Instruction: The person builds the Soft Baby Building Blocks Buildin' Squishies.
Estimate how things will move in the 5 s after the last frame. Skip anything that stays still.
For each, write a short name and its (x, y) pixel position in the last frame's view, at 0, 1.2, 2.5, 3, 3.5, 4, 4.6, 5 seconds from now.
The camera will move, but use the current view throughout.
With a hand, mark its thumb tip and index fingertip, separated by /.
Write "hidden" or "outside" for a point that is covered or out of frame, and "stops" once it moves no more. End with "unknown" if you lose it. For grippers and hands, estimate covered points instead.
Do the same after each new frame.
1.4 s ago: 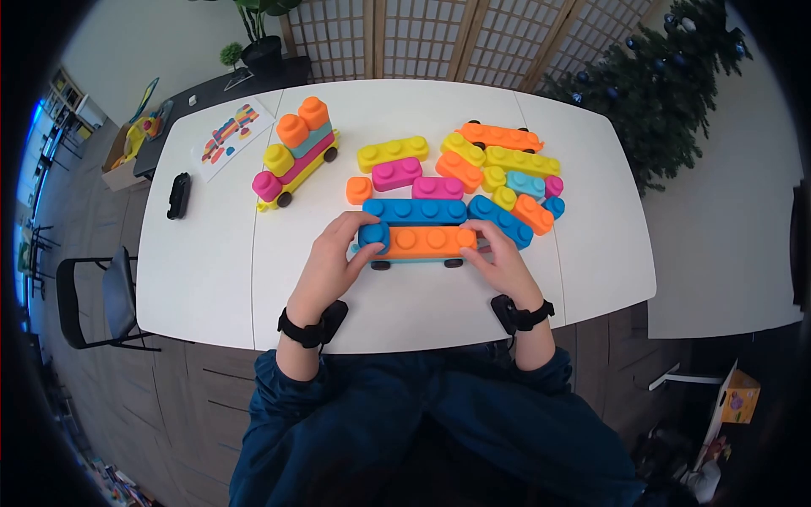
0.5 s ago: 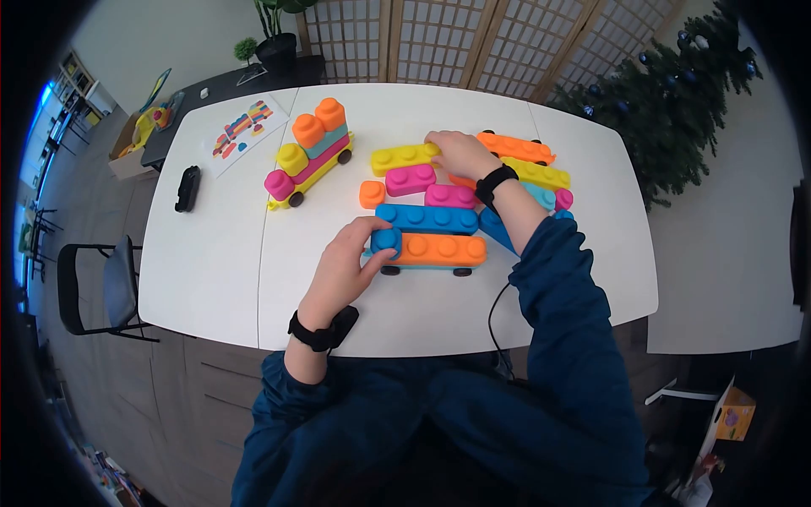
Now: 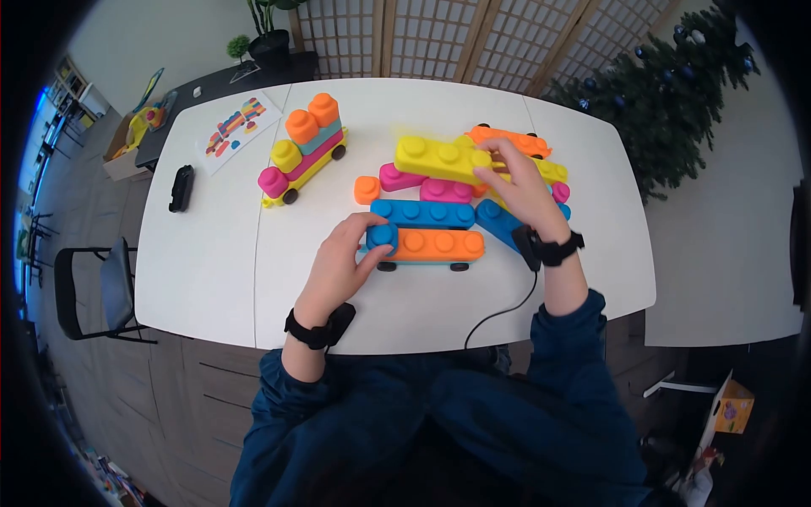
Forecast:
yellow three-stud block: (442, 160) (443, 240) (448, 243) (450, 241) (456, 243) (447, 257) stops
pink two-stud block: (399, 177) (399, 177) (397, 168) (396, 229) (398, 234) stops
pink two-stud block: (446, 191) (446, 191) (446, 191) (446, 191) (446, 191) (446, 191) (451, 186) (464, 235)
left hand: (389, 246)/(381, 217) (385, 243)/(380, 217) (384, 180)/(383, 151) (374, 246)/(374, 211) (383, 251)/(378, 213) (387, 246)/(380, 213) (376, 242)/(370, 208) (379, 240)/(373, 213)
right hand: (475, 169)/(478, 148) (473, 248)/(474, 225) (472, 248)/(475, 223) (471, 248)/(473, 222) (471, 248)/(473, 222) (473, 228)/(471, 209) (463, 188)/(472, 175) (482, 233)/(488, 216)

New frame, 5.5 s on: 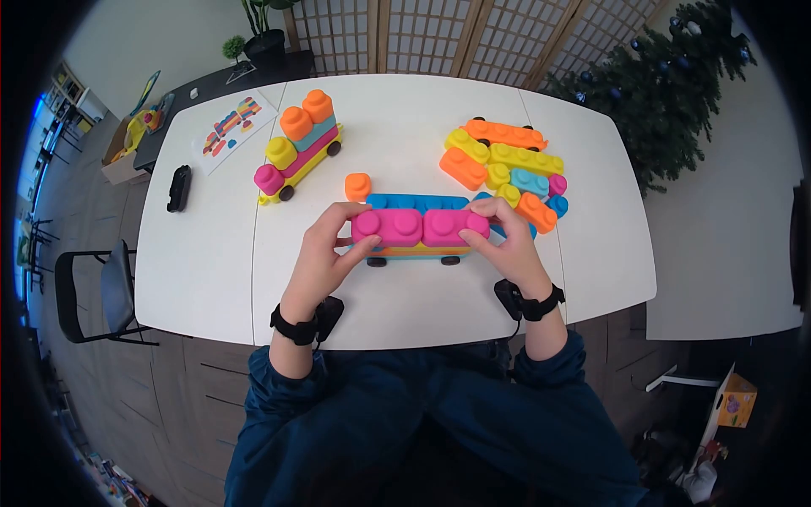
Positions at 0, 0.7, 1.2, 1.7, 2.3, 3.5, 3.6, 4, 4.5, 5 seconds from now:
pink two-stud block: (387, 228) (398, 245) stops
blue four-stud block: (417, 202) (417, 202) (418, 201) (408, 164) (426, 214) (430, 221) stops
orange single-stud block: (357, 186) (357, 186) (357, 186) (357, 186) (357, 186) (357, 186) (357, 186) (357, 186) (366, 174) (379, 214)
left hand: (377, 235)/(368, 206) (361, 217)/(362, 197) (370, 203)/(386, 187) (360, 186)/(361, 153) (370, 236)/(368, 192) (381, 238)/(379, 196) (381, 240)/(378, 197) (362, 186)/(366, 161) (367, 187)/(364, 155) (367, 231)/(380, 180)
right hand: (461, 230)/(473, 211) (465, 229)/(478, 208) (464, 228)/(477, 208) (468, 227)/(481, 201) (483, 220)/(491, 185) (485, 231)/(492, 199) stops

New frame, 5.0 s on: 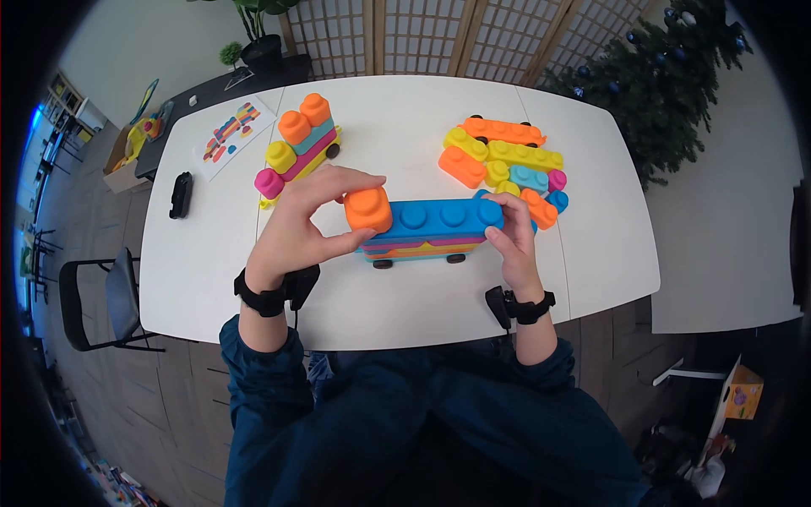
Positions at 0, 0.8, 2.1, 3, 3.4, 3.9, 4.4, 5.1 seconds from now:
teal wheeled base with orange and blue blocks: (418, 256) (414, 257) (406, 130) stops
yellow three-stud block: (433, 247) (430, 248) (422, 117) stops
pink two-stud block: (394, 245) (392, 240) (385, 106) stops
pink two-stud block: (456, 241) (451, 241) (438, 105) stops
blue four-stud block: (428, 219) (425, 219) (414, 84) stops
orange single-stud block: (367, 210) (363, 214) (370, 67) stops
yellow wheeled car with stacked blocks: (299, 153) (299, 153) (299, 153) (322, 133) (310, 149) stops
orange wheeled base: (504, 132) (504, 132) (504, 132) (504, 132) (504, 129) (520, 104) (431, 210) (428, 236)
left hand: (366, 231)/(378, 180) (372, 242)/(368, 180) (374, 93)/(365, 48) (321, 125)/(315, 101) (356, 134)/(345, 97) (364, 185)/(354, 153) (396, 256)/(381, 184) (394, 262)/(391, 219)
right hand: (483, 227)/(491, 193) (457, 256)/(458, 226) (443, 133)/(450, 114) (441, 132)/(447, 111) (510, 131)/(500, 115) (530, 120)/(522, 101) (453, 225)/(436, 195) (470, 228)/(475, 197)

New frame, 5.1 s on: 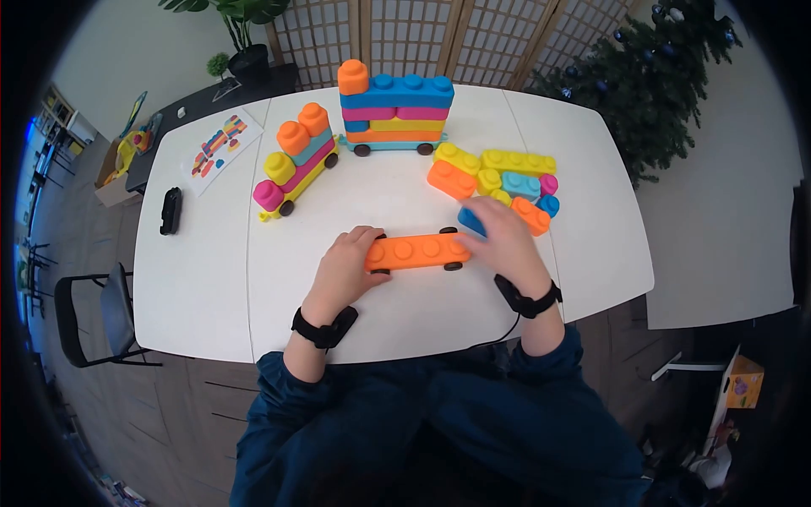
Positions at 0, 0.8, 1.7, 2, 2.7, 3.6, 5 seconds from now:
blue three-stud block: (474, 221) (500, 217) (402, 249) stops
yellow single-stud block: (501, 198) (501, 198) (501, 198) (501, 198) (498, 203) (459, 242) (465, 240)
left hand: (385, 274)/(380, 231) (386, 277)/(382, 230) (376, 255)/(376, 230) (377, 255)/(376, 228) (381, 258)/(382, 230) (373, 259)/(369, 230) (379, 254)/(373, 226)
right hand: (460, 238)/(464, 206) (521, 227)/(531, 216) (431, 251)/(437, 231) (430, 250)/(438, 230) (497, 207)/(506, 187) (462, 248)/(459, 226) (534, 212)/(544, 199)

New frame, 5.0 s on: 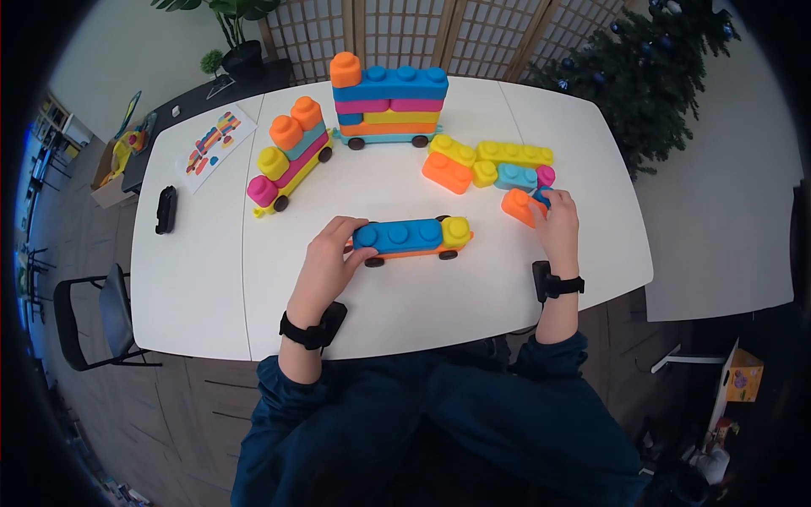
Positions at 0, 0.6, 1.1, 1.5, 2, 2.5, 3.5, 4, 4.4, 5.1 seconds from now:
blue three-stud block: (398, 236) (397, 237) (395, 252) stops
orange two-stud block: (523, 208) (444, 204) (385, 230) (391, 228) (389, 232) (392, 232) (383, 233) (377, 231) stops
orange two-stud block: (446, 172) (446, 172) (446, 172) (446, 172) (446, 172) (446, 172) (449, 224) (439, 228) (437, 231) (431, 231)
left hand: (374, 248)/(368, 220) (370, 246)/(364, 222) (375, 251)/(359, 206) (376, 250)/(365, 210) (377, 251)/(363, 218) (385, 249)/(374, 206) (373, 242)/(368, 211) (367, 240)/(363, 210) (364, 239)/(360, 210) (367, 241)/(356, 207)
right hand: (531, 204)/(541, 190) (463, 207)/(474, 188) (397, 230)/(405, 207) (402, 228)/(410, 206) (400, 232)/(407, 215) (465, 177)/(470, 164) (466, 220)/(466, 202) (456, 226)/(459, 210) (449, 231)/(453, 212) (457, 225)/(462, 196)

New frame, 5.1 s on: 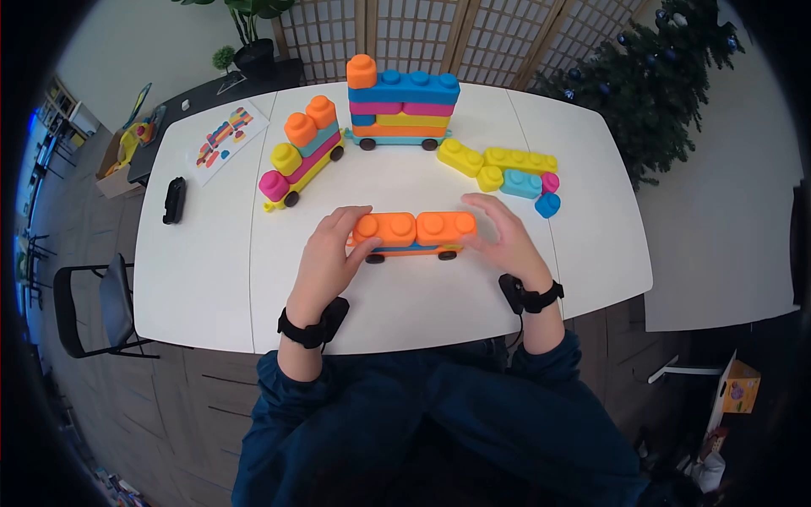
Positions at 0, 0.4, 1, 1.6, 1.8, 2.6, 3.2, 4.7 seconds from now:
orange two-stud block: (384, 229) (387, 229) (390, 229) (395, 242) stops
yellow two-stud block: (461, 157) (461, 157) (423, 184) (392, 221) stops
yellow single-stud block: (490, 179) (490, 179) (490, 179) (490, 179) (490, 179) (490, 179) (462, 189) (440, 219)
left hand: (377, 238)/(368, 205) (382, 243)/(371, 208) (380, 241)/(366, 199) (365, 225)/(362, 200) (365, 227)/(361, 202) (387, 228)/(380, 201) stops
right hand: (465, 226)/(470, 198) (477, 168)/(486, 152) (444, 189)/(447, 171) (409, 230)/(409, 203) (406, 229)/(406, 203) (498, 174)/(507, 161) (474, 191)/(476, 171) (539, 184)/(552, 173)

